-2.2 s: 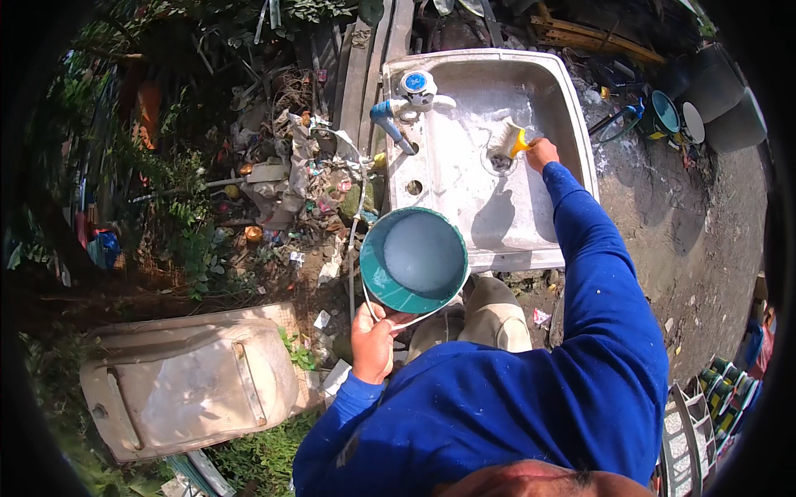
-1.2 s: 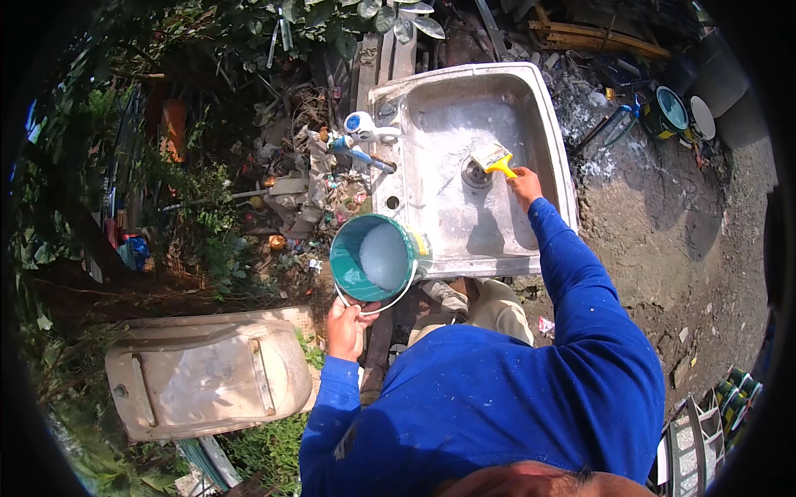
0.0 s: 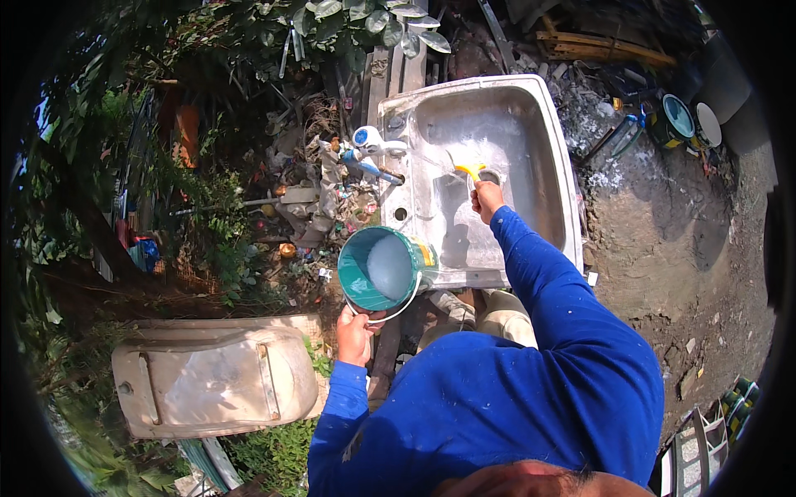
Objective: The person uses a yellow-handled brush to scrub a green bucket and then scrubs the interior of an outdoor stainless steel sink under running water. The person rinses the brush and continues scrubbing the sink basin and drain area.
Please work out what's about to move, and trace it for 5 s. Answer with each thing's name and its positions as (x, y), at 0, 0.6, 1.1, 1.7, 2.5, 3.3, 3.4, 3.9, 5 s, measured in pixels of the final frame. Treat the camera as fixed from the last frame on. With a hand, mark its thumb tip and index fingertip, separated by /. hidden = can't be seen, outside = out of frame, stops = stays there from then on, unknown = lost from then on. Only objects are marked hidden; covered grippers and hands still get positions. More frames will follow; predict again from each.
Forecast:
green plastic bucket: (382, 268) (383, 269) (411, 236) (468, 192) (467, 181) (467, 184) (466, 184) stops
yellow-handled paintbrush: (470, 169) (451, 156) (486, 163) (510, 160) (459, 190) (462, 183) (463, 181) (489, 167) (506, 164)
left hand: (366, 317)/(365, 298) (366, 320)/(366, 303) (388, 286)/(383, 272) (448, 222)/(445, 215) (449, 207)/(447, 204) (454, 214)/(448, 212) (453, 213)/(447, 211) (454, 211)/(452, 206) (470, 221)/(470, 204)
right hand: (474, 183)/(473, 187) (444, 173)/(444, 174) (500, 189)/(496, 183) (543, 189)/(536, 172) (467, 190)/(467, 187) (486, 179)/(484, 176) (489, 177)/(485, 174) (517, 180)/(510, 176) (533, 188)/(527, 180)

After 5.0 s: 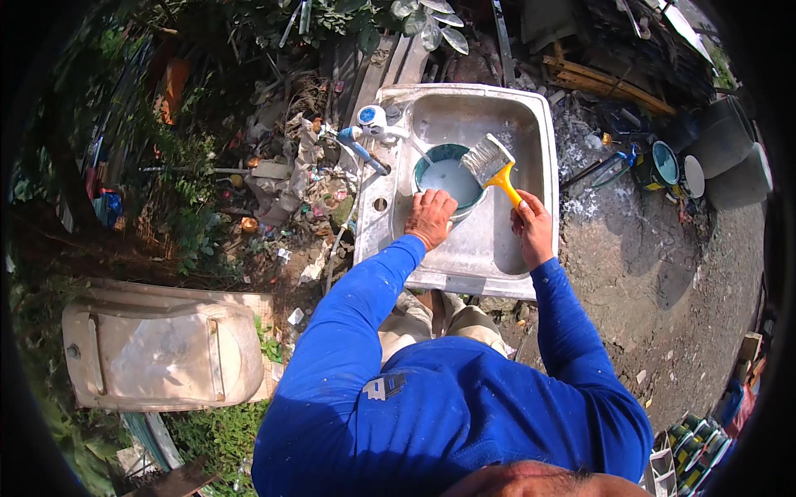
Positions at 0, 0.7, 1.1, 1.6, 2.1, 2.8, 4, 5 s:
green plastic bucket: (449, 181) (453, 184) (447, 194) (399, 229) (295, 226) (220, 184) (332, 221) (449, 185)
yellow-handled paintbrush: (499, 173) (521, 172) (518, 175) (513, 177) (490, 205) (490, 207) (513, 217) (516, 192)
left hand: (450, 222)/(453, 206) (444, 215)/(451, 205) (447, 217)/(452, 211) (378, 247)/(380, 232) (263, 219)/(261, 214) (191, 211)/(193, 200) (321, 269)/(328, 265) (428, 219)/(432, 197)
right hand: (520, 202)/(515, 192) (542, 202)/(537, 192) (541, 203)/(536, 194) (532, 202)/(528, 194) (505, 222)/(502, 218) (506, 225)/(505, 221) (530, 242)/(527, 234) (535, 230)/(533, 216)

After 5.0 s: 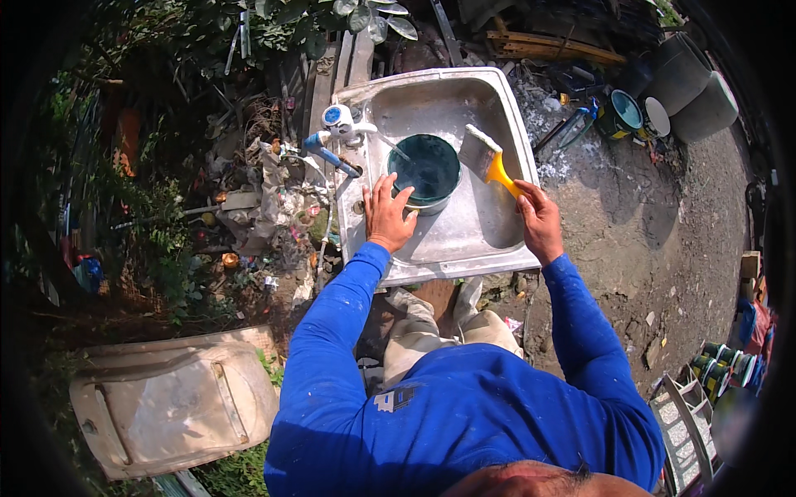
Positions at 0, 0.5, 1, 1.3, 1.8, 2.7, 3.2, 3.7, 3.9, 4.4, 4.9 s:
yellow-handled paintbrush: (493, 165) (423, 173) (438, 191) (412, 175) (411, 179) (419, 170) (431, 178) (424, 181) (424, 179) (418, 168) (416, 163)
left hand: (410, 212)/(409, 189) (410, 190)/(382, 180) (412, 191)/(387, 176) (414, 190)/(388, 175) (413, 191)/(388, 176) (413, 189)/(390, 174) stops
right hand: (520, 198)/(515, 184) (452, 174)/(448, 168) (440, 181)/(442, 180) (429, 182)/(431, 183) (429, 179)/(430, 179) (435, 165)/(437, 162) (440, 164)/(440, 164) (438, 179)/(440, 177) (434, 174)/(437, 173) (433, 171)/(435, 170) (433, 153)/(435, 151)

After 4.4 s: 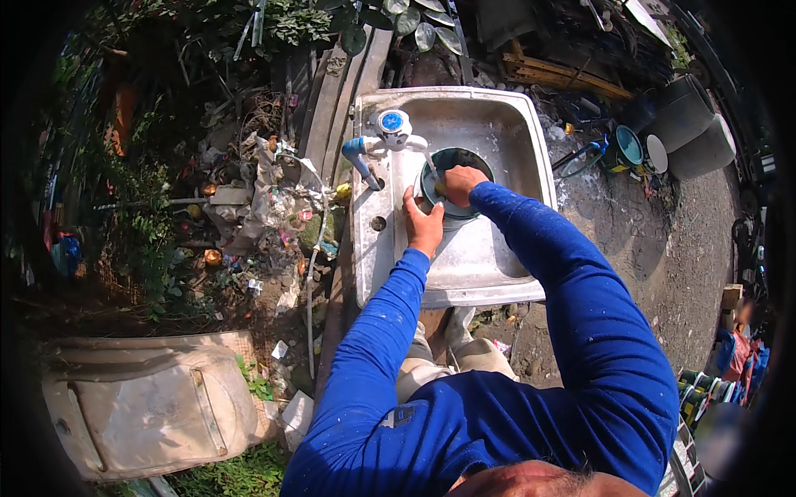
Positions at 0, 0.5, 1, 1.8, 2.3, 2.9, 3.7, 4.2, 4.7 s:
green plastic bucket: (455, 186) (453, 185) (457, 185) (469, 179) (469, 180) (468, 178) (452, 189) stops
yellow-handled paintbrush: (440, 188) (442, 182) (468, 197) (484, 187) (470, 193) (465, 173) (466, 184) (469, 178) (485, 171)
left hand: (440, 206)/(412, 190) (437, 206)/(410, 188) (444, 203)/(414, 187) (453, 198)/(422, 182) (452, 194)/(421, 179) (449, 195)/(421, 181) (435, 207)/(406, 193) (424, 201)/(394, 184) (428, 218)/(433, 205)
right hand: (456, 193)/(457, 191) (462, 174)/(462, 173) (482, 183)/(479, 183) (487, 169)/(484, 173) (482, 183)/(474, 182) (498, 165)/(488, 161) (496, 185)/(486, 187) (501, 188)/(493, 185) (517, 193)/(508, 186)

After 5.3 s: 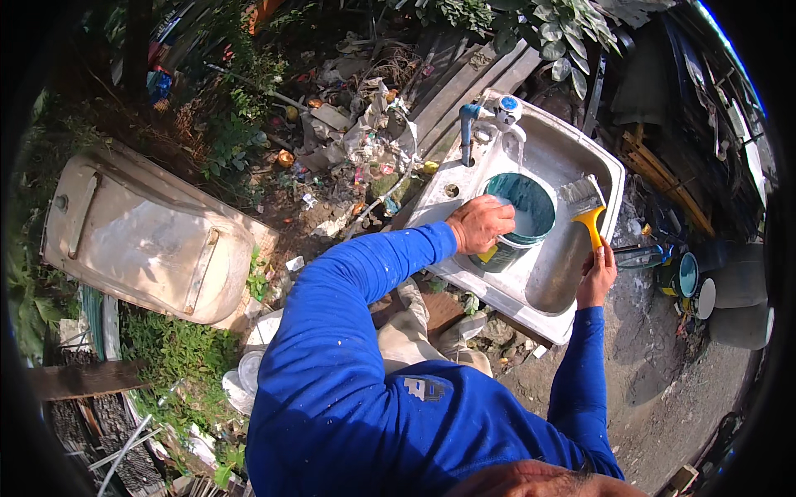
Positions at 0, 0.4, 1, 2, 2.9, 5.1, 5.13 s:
green plastic bucket: (514, 219) (422, 214) (342, 153) (399, 175) (526, 205) (521, 214) (521, 214)
yellow-handled paintbrush: (588, 212) (555, 200) (547, 217) (555, 237) (576, 249) (575, 260) (575, 259)
left hand: (496, 237)/(505, 231) (411, 209)/(403, 194) (295, 136)/(299, 131) (373, 179)/(374, 161) (484, 226)/(495, 204) (484, 219)/(485, 208) (482, 221)/(483, 210)
right hand: (601, 246)/(599, 237) (571, 228)/(569, 222) (559, 237)/(557, 233) (566, 262)/(566, 256) (581, 281)/(582, 272) (583, 290)/(583, 281) (583, 290)/(583, 281)

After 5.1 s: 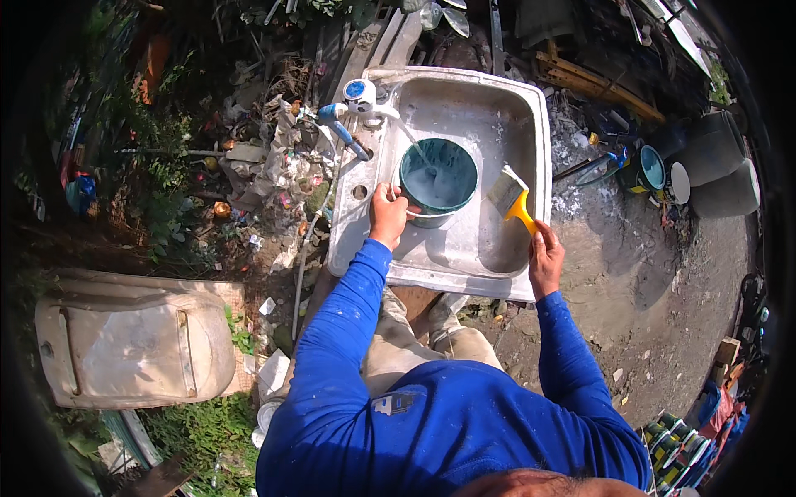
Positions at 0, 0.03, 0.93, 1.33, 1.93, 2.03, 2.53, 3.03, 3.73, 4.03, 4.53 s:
green plastic bucket: (437, 181) (436, 181) (434, 175) (377, 230) (204, 231) (206, 228) (261, 292) (300, 314) (319, 306) stops
yellow-handled paintbrush: (516, 204) (516, 203) (523, 207) (522, 187) (500, 184) (500, 184) (531, 194) (532, 196) (528, 173) (525, 176) (496, 191)
left hand: (402, 201)/(399, 189) (401, 204)/(398, 192) (426, 197)/(429, 186) (339, 218)/(328, 218) (174, 256)/(176, 242) (165, 264)/(167, 250) (262, 291)/(259, 290) (299, 320)/(306, 324) (324, 315)/(323, 320) (313, 316)/(305, 327) (281, 295)/(270, 294)
right hand: (536, 232)/(533, 222) (536, 232)/(534, 222) (547, 233)/(543, 222) (553, 210)/(547, 200) (533, 199)/(529, 190) (532, 200)/(528, 190) (557, 204)/(553, 196) (549, 197)/(550, 188) (542, 172)/(544, 165) (541, 176)/(542, 170) (520, 209)/(520, 197)

